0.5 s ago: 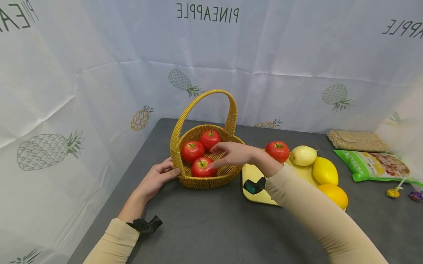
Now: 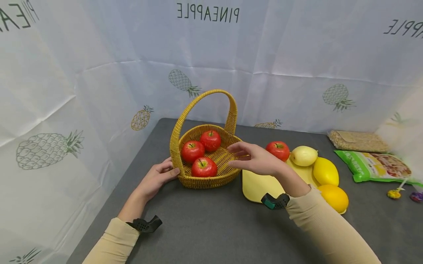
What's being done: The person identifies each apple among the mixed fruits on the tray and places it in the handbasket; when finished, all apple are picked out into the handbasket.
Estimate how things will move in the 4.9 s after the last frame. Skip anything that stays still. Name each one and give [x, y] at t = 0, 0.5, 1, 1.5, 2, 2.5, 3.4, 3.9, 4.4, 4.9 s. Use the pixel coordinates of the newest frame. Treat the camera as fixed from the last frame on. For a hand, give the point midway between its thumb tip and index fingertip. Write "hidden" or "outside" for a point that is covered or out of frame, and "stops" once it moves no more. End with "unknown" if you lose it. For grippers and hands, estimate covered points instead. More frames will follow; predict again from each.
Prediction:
red apple: [278, 152] [278, 152] [278, 152] [278, 152] [278, 152] [275, 153] [270, 155] [267, 159] stops
right hand: [229, 158] [248, 157] [276, 145] [284, 145] [280, 145] [278, 148] [273, 152] [270, 158] [269, 159] [266, 157]

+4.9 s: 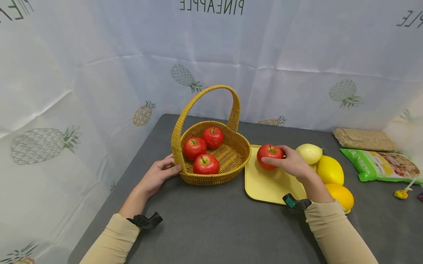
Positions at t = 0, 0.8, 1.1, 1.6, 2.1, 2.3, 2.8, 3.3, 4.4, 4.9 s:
red apple: [270, 157] [267, 150] [265, 145] [258, 140] [247, 142] [246, 144] [239, 146] [232, 151] [227, 159] [226, 159]
right hand: [270, 155] [269, 147] [267, 142] [259, 137] [248, 140] [245, 141] [239, 144] [232, 148] [225, 158] [225, 157]

